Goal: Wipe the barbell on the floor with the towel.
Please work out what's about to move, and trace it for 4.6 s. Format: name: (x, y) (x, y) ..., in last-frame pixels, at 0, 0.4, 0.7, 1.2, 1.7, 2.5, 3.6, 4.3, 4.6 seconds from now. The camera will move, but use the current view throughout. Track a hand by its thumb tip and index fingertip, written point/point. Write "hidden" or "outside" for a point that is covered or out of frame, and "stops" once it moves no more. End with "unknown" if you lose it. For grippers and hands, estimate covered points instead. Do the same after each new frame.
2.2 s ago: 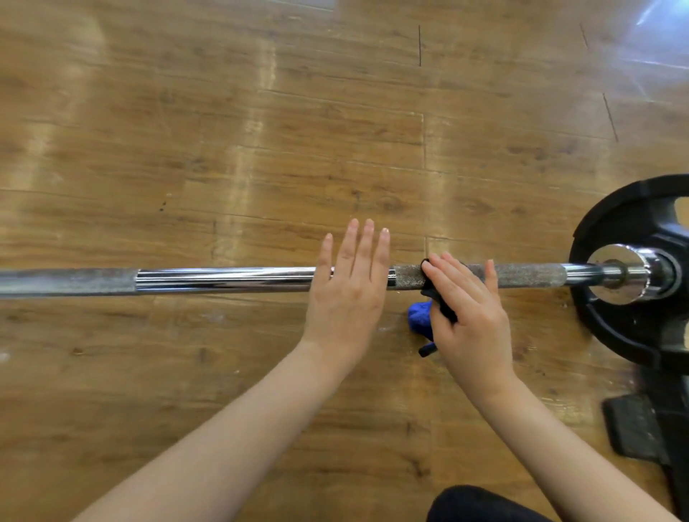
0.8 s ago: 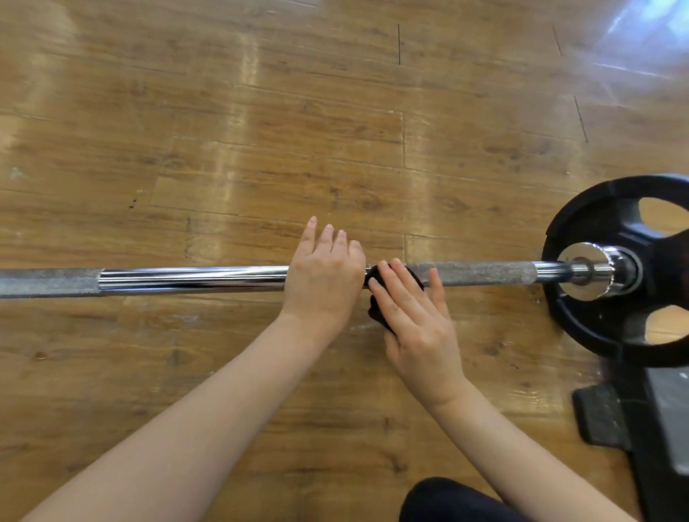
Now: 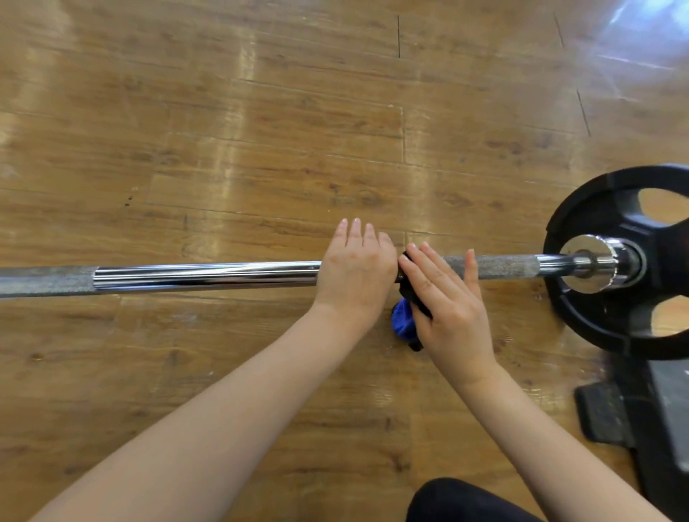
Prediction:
blue and black towel: (408, 310) (410, 310) (393, 298) (396, 314) (398, 316) (376, 297) (416, 307) (400, 309) (389, 299)
left hand: (371, 263)/(365, 250) (373, 260)/(376, 246) (342, 258)/(338, 246) (342, 257)/(340, 247) (337, 265)/(334, 266) (350, 261)/(344, 255) (346, 252)/(363, 219) (356, 247)/(375, 199) (352, 250)/(378, 202)
right hand: (415, 282)/(403, 251) (424, 283)/(410, 253) (399, 278)/(386, 252) (411, 283)/(390, 254) (418, 286)/(402, 252) (390, 291)/(374, 256) (443, 291)/(421, 249) (428, 292)/(408, 249) (410, 296)/(397, 252)

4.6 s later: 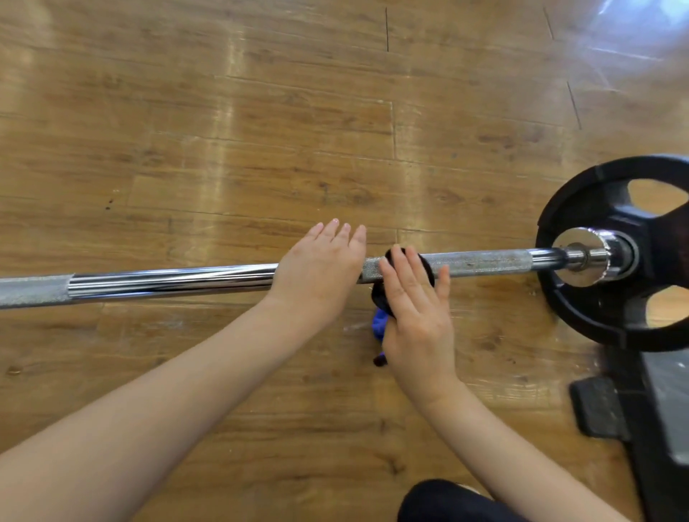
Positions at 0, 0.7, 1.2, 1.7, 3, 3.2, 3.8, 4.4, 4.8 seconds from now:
blue and black towel: (382, 301) (446, 303) (456, 302) (481, 299) (408, 296) (411, 299) (411, 292) (378, 298) (490, 295)
left hand: (343, 251)/(368, 201) (337, 254)/(360, 213) (334, 255)/(361, 214) (322, 309)/(346, 273) (338, 271)/(342, 268) (355, 248)/(364, 216) (374, 257)/(381, 228) (362, 255)/(367, 232) (347, 260)/(361, 250)
right hand: (404, 297)/(389, 252) (486, 294)/(472, 248) (500, 295)/(490, 250) (526, 291)/(519, 247) (424, 303)/(425, 252) (422, 299)/(415, 251) (428, 299)/(422, 250) (394, 297)/(378, 252) (517, 305)/(530, 252)

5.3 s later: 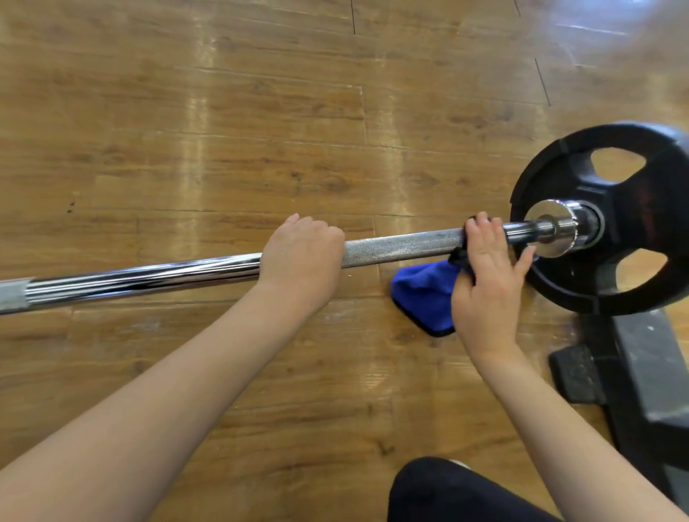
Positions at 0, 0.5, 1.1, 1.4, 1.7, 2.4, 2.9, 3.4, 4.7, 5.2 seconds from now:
blue and black towel: (433, 291) (402, 288) (353, 290) (427, 280) (441, 275) (476, 282) (475, 323) (468, 309) (470, 294) (459, 303)
chrome barbell with black plates: (194, 273) (194, 274) (194, 271) (191, 273) (189, 271) (202, 289) (193, 313) (190, 297) (199, 305) (197, 303)
left hand: (323, 243)/(335, 243) (299, 242)/(304, 223) (303, 247)/(317, 221) (301, 253)/(317, 230) (396, 241)/(403, 194) (390, 310)/(408, 285) (409, 299)/(411, 300) (394, 284)/(401, 266) (399, 306)/(409, 260) (364, 289)/(373, 261)
right hand: (472, 269)/(473, 221) (430, 277)/(417, 227) (371, 285)/(345, 238) (453, 276)/(459, 227) (471, 258)/(457, 215) (484, 270)/(489, 262) (491, 326)/(494, 263) (483, 302)/(486, 246) (498, 299)/(481, 264) (482, 287)/(465, 267)

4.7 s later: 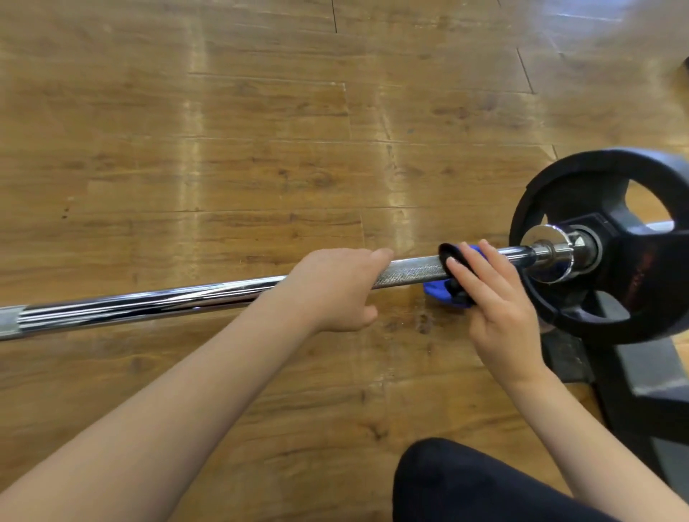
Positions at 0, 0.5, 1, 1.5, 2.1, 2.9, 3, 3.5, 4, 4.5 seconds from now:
blue and black towel: (451, 279) (441, 288) (433, 289) (459, 261) (391, 276) (436, 259) (440, 259) (424, 265) (422, 274) (422, 272)
chrome barbell with black plates: (188, 299) (187, 298) (187, 298) (181, 298) (187, 296) (182, 297) (179, 298) (184, 295) (195, 297) (151, 290)
left hand: (383, 293)/(391, 248) (349, 279)/(357, 251) (353, 281)/(357, 251) (317, 294)/(331, 270) (362, 272)/(365, 217) (353, 301)/(355, 249) (354, 289)/(355, 246) (359, 277)/(357, 236) (345, 283)/(366, 245) (302, 285)/(363, 254)
right hand: (478, 282)/(459, 249) (462, 271)/(445, 253) (455, 279)/(432, 263) (422, 283)/(396, 272) (417, 281)/(395, 245) (423, 283)/(414, 230) (442, 282)/(419, 229) (434, 287)/(410, 266) (441, 291)/(409, 272) (442, 289)/(411, 269)

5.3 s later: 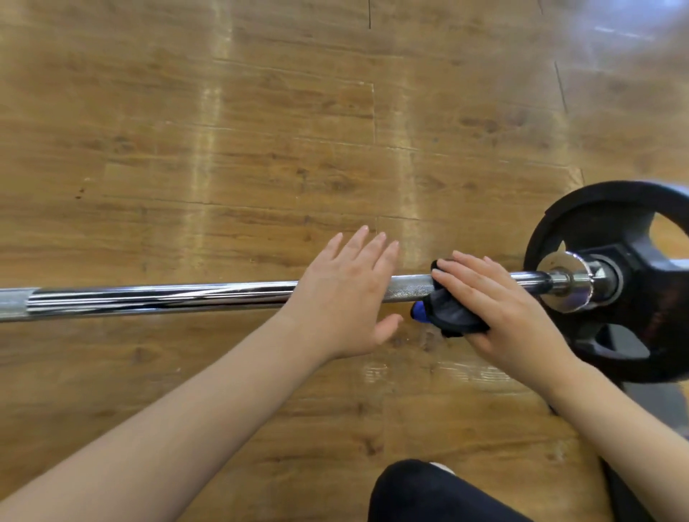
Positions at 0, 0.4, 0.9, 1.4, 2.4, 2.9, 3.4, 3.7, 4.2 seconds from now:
blue and black towel: (445, 308) (418, 286) (419, 289) (422, 288) (462, 309) (458, 271) (372, 112) (412, 107) (352, 48)
chrome barbell with black plates: (199, 297) (199, 296) (197, 299) (198, 296) (203, 298) (176, 295) stops
left hand: (407, 306)/(401, 223) (404, 306)/(387, 222) (379, 303)/(372, 226) (361, 296)/(371, 224) (364, 299)/(367, 225) (416, 272)/(396, 197) (378, 137)/(351, 60) (383, 116)/(378, 103) (313, 37)/outside
right hand: (454, 313)/(432, 266) (422, 273)/(414, 233) (441, 299)/(415, 281) (434, 296)/(411, 281) (491, 298)/(470, 265) (455, 228)/(429, 202) (384, 117)/(358, 82) (429, 110)/(418, 82) (385, 9)/outside

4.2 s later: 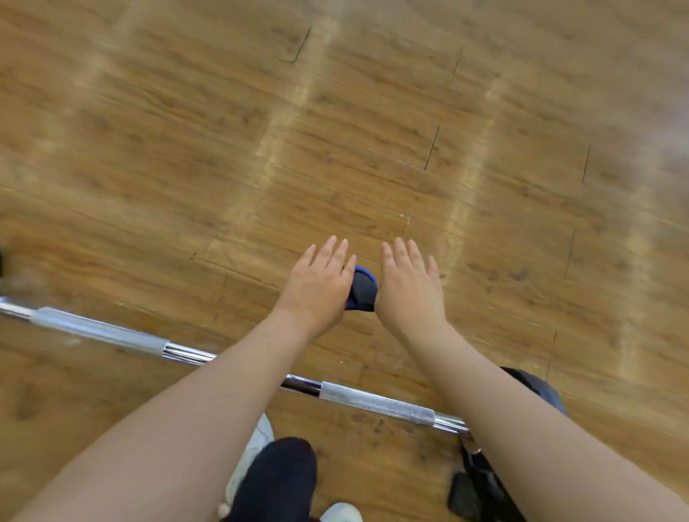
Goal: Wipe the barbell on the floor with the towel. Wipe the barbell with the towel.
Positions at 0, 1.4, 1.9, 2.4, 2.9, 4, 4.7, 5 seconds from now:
blue and black towel: (362, 290) outside hidden hidden hidden hidden hidden hidden
left hand: (342, 281)/(353, 243) outside unknown
right hand: (386, 275)/(389, 231) outside unknown

